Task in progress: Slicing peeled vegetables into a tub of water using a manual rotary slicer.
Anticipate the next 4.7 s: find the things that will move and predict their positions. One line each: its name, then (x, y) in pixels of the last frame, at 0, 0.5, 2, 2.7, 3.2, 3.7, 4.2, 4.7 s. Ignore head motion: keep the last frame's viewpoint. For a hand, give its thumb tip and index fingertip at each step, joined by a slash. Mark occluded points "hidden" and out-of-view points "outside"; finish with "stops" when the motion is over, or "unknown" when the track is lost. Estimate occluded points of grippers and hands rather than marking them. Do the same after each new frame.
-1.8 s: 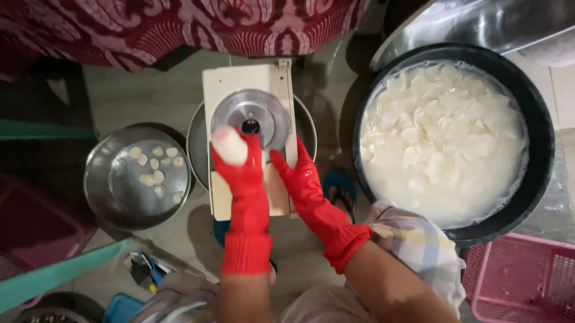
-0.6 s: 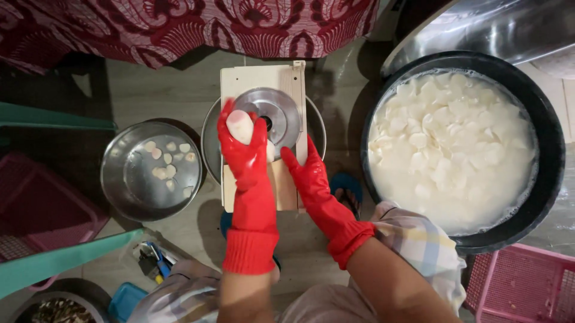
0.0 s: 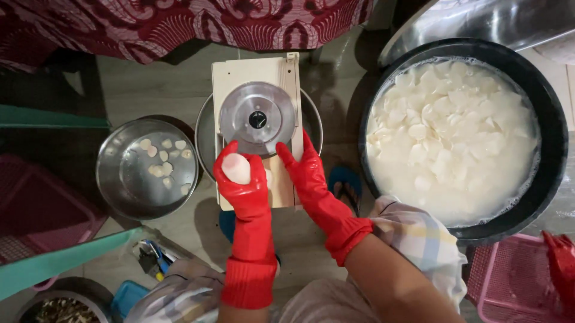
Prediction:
peeled white root vegetable: (237, 169) (237, 163) (233, 139) (236, 137) (233, 147) (235, 154) (236, 161) (238, 163)
left hand: (254, 150)/(231, 143) (253, 148)/(230, 140) (251, 128)/(227, 123) (253, 125)/(230, 122) (253, 134)/(231, 129) (252, 137)/(231, 133) (255, 140)/(229, 138) (256, 145)/(232, 141)

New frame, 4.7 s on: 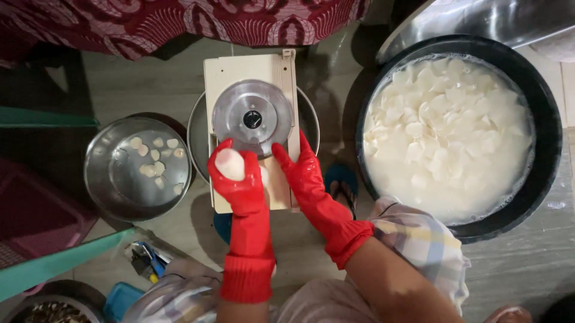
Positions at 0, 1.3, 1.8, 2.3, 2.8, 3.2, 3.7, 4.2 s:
peeled white root vegetable: (232, 165) (229, 131) (227, 135) (229, 144) (231, 154) (230, 125) (232, 127) (230, 132)
left hand: (251, 146)/(225, 142) (247, 120)/(222, 116) (246, 126)/(224, 121) (248, 133)/(228, 127) (251, 139)/(226, 135) (249, 114)/(221, 111) (252, 116)/(223, 113) (252, 123)/(225, 120)

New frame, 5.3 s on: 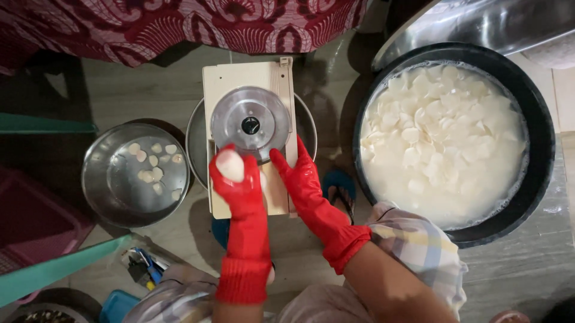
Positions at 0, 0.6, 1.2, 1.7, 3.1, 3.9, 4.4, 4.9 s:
peeled white root vegetable: (231, 166) (236, 163) (241, 177) (245, 188) (252, 148) (253, 167) (255, 160) (251, 150)
left hand: (249, 152)/(228, 147) (241, 160)/(201, 137) (281, 205)/(255, 170) (257, 199)/(236, 175) (263, 162)/(245, 146) (264, 178)/(247, 157) (265, 172)/(246, 151) (263, 168)/(246, 147)
right hand: (266, 146)/(291, 132) (263, 152)/(291, 136) (268, 155)/(289, 138) (267, 159)/(292, 142) (265, 156)/(287, 140) (264, 153)/(287, 137) (265, 156)/(286, 139) (269, 153)/(292, 137)

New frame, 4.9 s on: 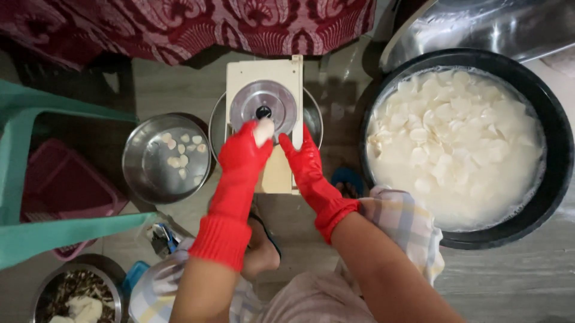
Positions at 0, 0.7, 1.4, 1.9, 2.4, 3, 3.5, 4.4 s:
peeled white root vegetable: (263, 132) (263, 165) (268, 131) (262, 128) (265, 130) (264, 149) (265, 153) (267, 138)
left hand: (272, 147)/(259, 130) (273, 171)/(260, 152) (276, 145)/(262, 129) (274, 142)/(259, 126) (273, 142)/(260, 127) (272, 157)/(258, 141) (273, 160)/(259, 142) (276, 147)/(261, 131)

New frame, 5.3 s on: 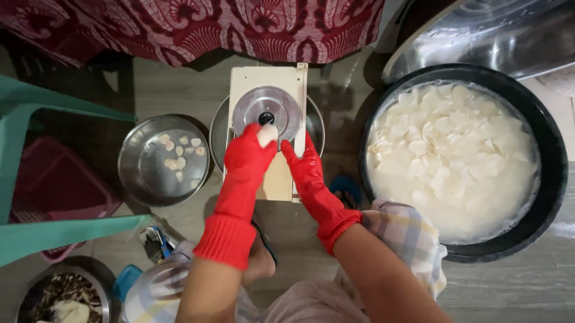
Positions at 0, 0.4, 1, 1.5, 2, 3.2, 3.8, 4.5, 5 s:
peeled white root vegetable: (267, 135) (268, 131) (270, 138) (266, 146) (266, 148) (270, 142) (268, 117) (255, 139) (254, 129)
left hand: (276, 144)/(262, 129) (278, 145)/(262, 133) (278, 148)/(262, 139) (276, 153)/(259, 143) (275, 154)/(259, 144) (280, 148)/(264, 140) (277, 127)/(260, 119) (269, 138)/(240, 116) (263, 118)/(256, 115)

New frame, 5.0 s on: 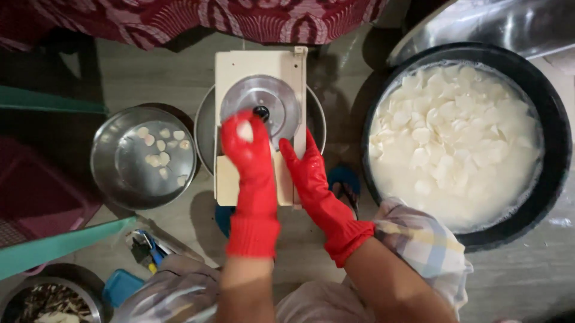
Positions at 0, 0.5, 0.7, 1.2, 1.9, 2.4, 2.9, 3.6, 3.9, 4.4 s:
peeled white root vegetable: (246, 132) (246, 126) (246, 135) (247, 151) (247, 115) (243, 109) (244, 116) (251, 148) (250, 128) (253, 149)
left hand: (256, 119)/(248, 116) (252, 111)/(246, 108) (255, 120)/(246, 118) (258, 132)/(249, 130) (255, 104)/(247, 100) (248, 98)/(239, 97) (251, 103)/(246, 100) (259, 131)/(256, 129) (258, 116)/(254, 115) (260, 127)/(256, 129)

